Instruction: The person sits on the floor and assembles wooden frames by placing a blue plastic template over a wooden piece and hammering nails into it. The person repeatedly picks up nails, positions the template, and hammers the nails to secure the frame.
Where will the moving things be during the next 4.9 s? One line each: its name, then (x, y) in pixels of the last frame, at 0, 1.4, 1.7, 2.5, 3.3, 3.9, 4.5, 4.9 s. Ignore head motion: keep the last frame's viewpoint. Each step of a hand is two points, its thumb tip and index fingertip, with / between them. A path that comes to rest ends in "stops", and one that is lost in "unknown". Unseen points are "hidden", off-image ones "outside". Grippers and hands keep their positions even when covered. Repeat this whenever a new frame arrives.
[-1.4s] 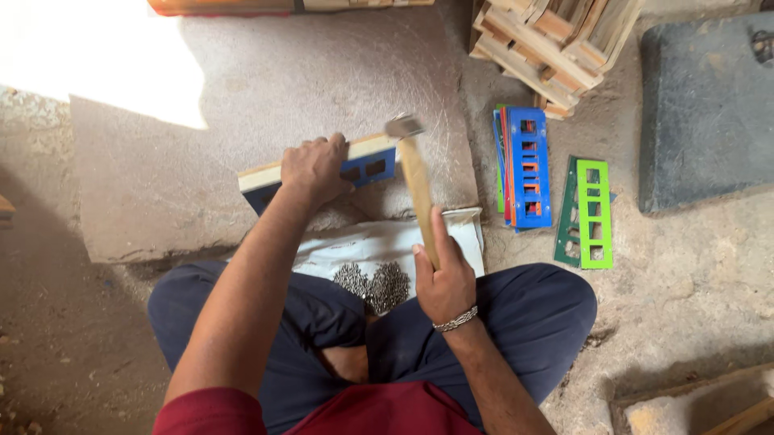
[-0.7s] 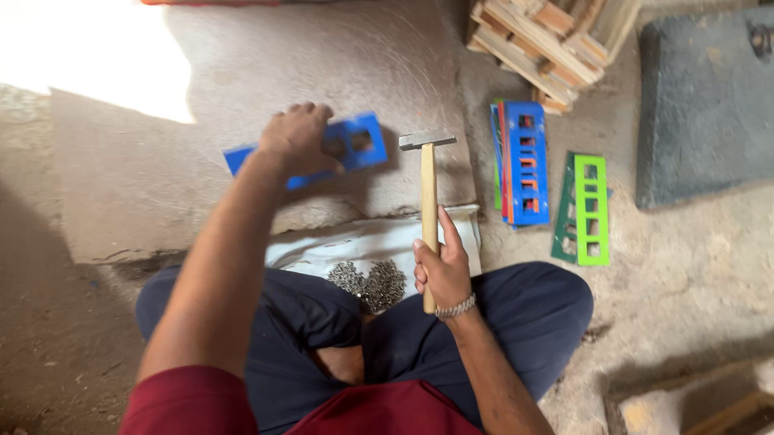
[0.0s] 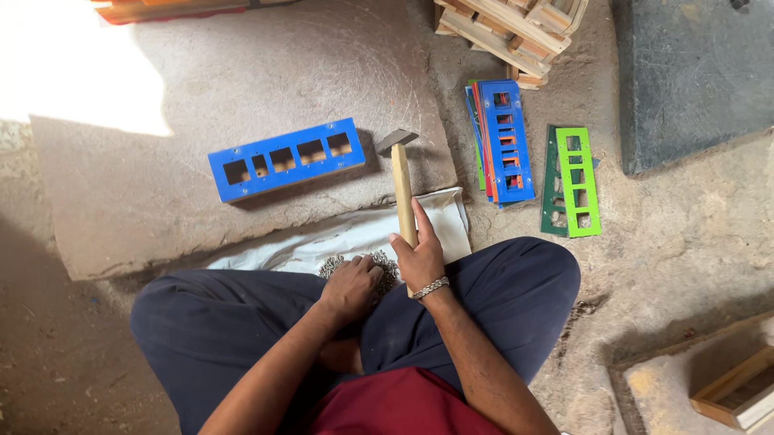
wooden-handled hammer: (403, 199) (398, 210) (399, 209) (369, 170) (372, 158) (369, 170) (442, 136) (376, 146)
left hand: (376, 290)/(373, 280) (318, 131)/(320, 125) (323, 135)/(325, 130) (328, 134)/(321, 111) (329, 133)/(302, 104) (329, 136)/(300, 104) (313, 130)/(295, 97) (313, 128)/(295, 97)
right hand: (392, 232)/(417, 191) (388, 238)/(404, 206) (388, 242)/(406, 209) (379, 224)/(387, 176) (380, 217)/(389, 170) (381, 225)/(385, 179) (400, 189)/(439, 158) (375, 197)/(387, 163)

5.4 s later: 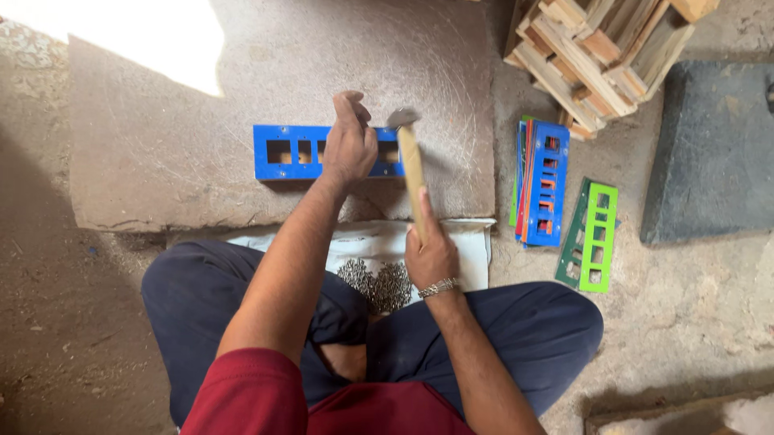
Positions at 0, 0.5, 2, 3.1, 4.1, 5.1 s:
wooden-handled hammer: (414, 179) (442, 223) (441, 225) (378, 211) (338, 160) (342, 171)
left hand: (365, 124)/(358, 91) (379, 130)/(372, 94) (269, 128)/(269, 120) (296, 129)/(296, 127) (293, 132)/(251, 82) (293, 130)/(244, 79)
right hand: (409, 230)/(428, 192) (425, 249)/(438, 223) (427, 244)/(423, 237) (376, 259)/(394, 214) (350, 216)/(354, 169) (352, 222)/(353, 174)

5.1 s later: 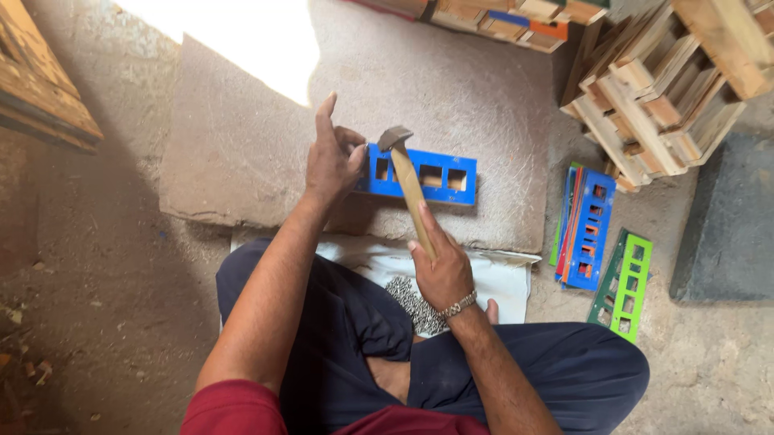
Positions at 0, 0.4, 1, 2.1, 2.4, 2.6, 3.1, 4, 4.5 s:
wooden-handled hammer: (411, 193) (647, 190) (393, 180) (480, 239) (475, 236) (475, 236) (489, 238) (494, 230) (494, 228)
wooden frame with blue faceplate: (405, 174) (404, 172) (405, 171) (396, 174) (389, 194) (387, 166) (397, 164) (400, 158) (416, 206)
left hand: (360, 147)/(329, 96) (343, 146)/(323, 92) (344, 144)/(328, 92) (394, 204)/(396, 148) (389, 225)/(386, 169) (394, 185)/(389, 138) (401, 178)/(380, 154) (403, 179)/(387, 152) (434, 211)/(407, 204)
right hand: (411, 242)/(423, 198) (480, 232)/(534, 201) (408, 226)/(414, 184) (469, 252)/(485, 232) (460, 248)/(476, 229) (460, 248)/(478, 227) (466, 266)/(504, 232) (470, 250)/(512, 221) (448, 264)/(468, 226)

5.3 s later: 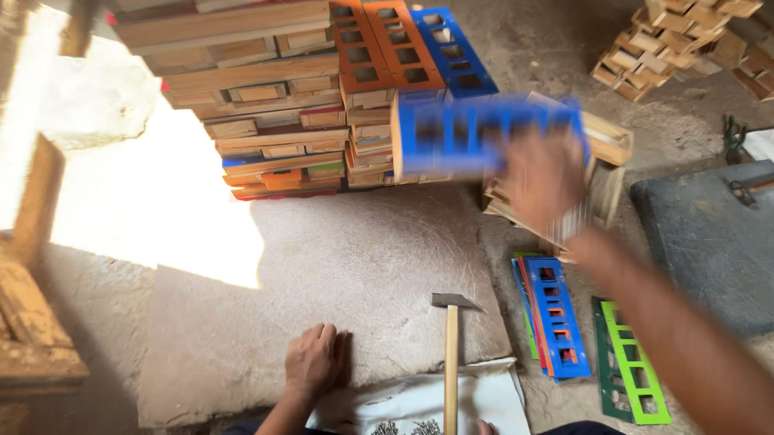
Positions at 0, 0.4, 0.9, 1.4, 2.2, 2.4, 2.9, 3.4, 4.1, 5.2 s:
wooden-handled hammer: (451, 356) (451, 356) (451, 356) (451, 356) (451, 356) (451, 356) (451, 356) (447, 352) (525, 303) (460, 374)
wooden frame with blue faceplate: (487, 137) (398, 15) (381, 20) (364, 24) hidden hidden hidden hidden hidden hidden
open wooden box frame: (599, 133) (599, 133) (599, 133) (579, 127) (460, 367) (434, 387) (341, 419) (341, 331) stops
left hand: (346, 335)/(332, 343) (347, 358)/(331, 366) (339, 354)/(327, 367) (327, 360)/(315, 364) (338, 331)/(326, 328) (395, 387)/(381, 363) (329, 409)/(345, 393) (336, 329)/(332, 311) (344, 319)/(341, 313) (345, 322)/(340, 292)
right hand: (502, 171)/(488, 144) (404, 19)/(401, 6) (520, 88)/(535, 60) (572, 161)/(590, 133) (462, 380)/(457, 370) (424, 424)/(427, 402) (453, 406)/(472, 376) (438, 381)/(432, 376) (500, 395)/(510, 369) (446, 424)/(447, 412)

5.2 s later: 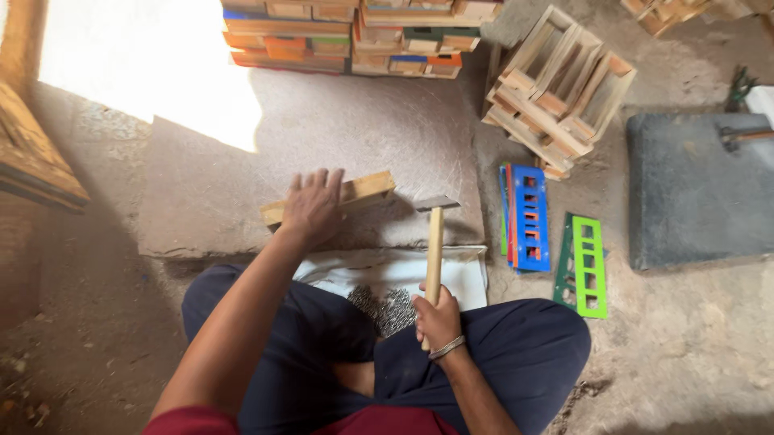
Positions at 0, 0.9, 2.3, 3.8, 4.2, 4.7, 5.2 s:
wooden-handled hammer: (434, 260) (360, 237) (435, 221) (453, 200) stops
open wooden box frame: (329, 201) (350, 192) (351, 169) (350, 212) (362, 222) (367, 223) (367, 226)
blue plastic faceplate: (531, 219) (531, 219) (531, 219) (530, 217) (542, 211) (368, 218) (366, 221)
left hand: (336, 198)/(333, 170) (321, 215)/(306, 197) (372, 181)/(350, 149) (293, 216)/(286, 208) (310, 229)/(299, 216) (296, 216)/(305, 217) (313, 230)/(309, 216)
right hand: (415, 295)/(418, 288) (365, 293)/(377, 269) (418, 285)/(432, 275) (502, 252)/(543, 230) (525, 246)/(564, 226) (409, 252)/(407, 194) (405, 251)/(428, 195)

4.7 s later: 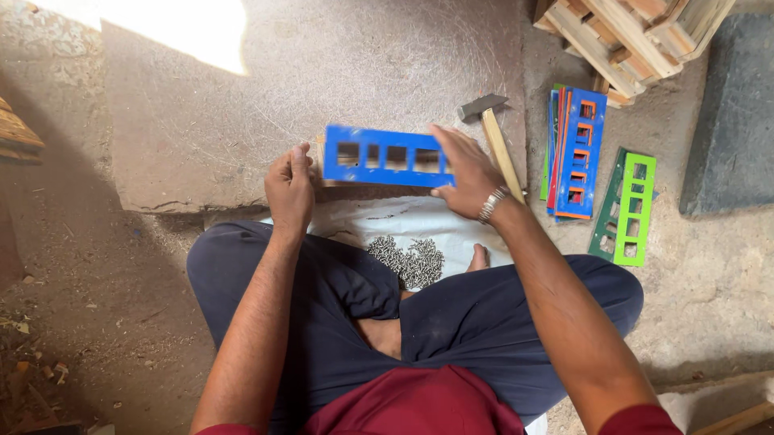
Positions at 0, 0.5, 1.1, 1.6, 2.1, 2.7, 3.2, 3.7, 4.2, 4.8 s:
wooden-handled hammer: (499, 147) (499, 147) (499, 147) (499, 147) (499, 147) (499, 147) (499, 147) (521, 163) (526, 164) (553, 154)
left hand: (302, 151)/(312, 150) (323, 168)/(317, 151) (336, 199)/(308, 117) (333, 193)/(318, 131) (332, 191)/(308, 111) (333, 179)/(320, 159) (315, 161)/(283, 135) (399, 271)/(405, 255) (399, 254)/(392, 253) (412, 125)/(418, 117)
right hand: (435, 193)/(435, 123) (429, 191)/(460, 124) (447, 194)/(439, 123) (457, 184)/(435, 121) (441, 182)/(440, 100) (427, 180)/(465, 106) (443, 183)/(478, 119) (487, 206)/(516, 171) (484, 202)/(504, 173) (488, 204)/(505, 175)

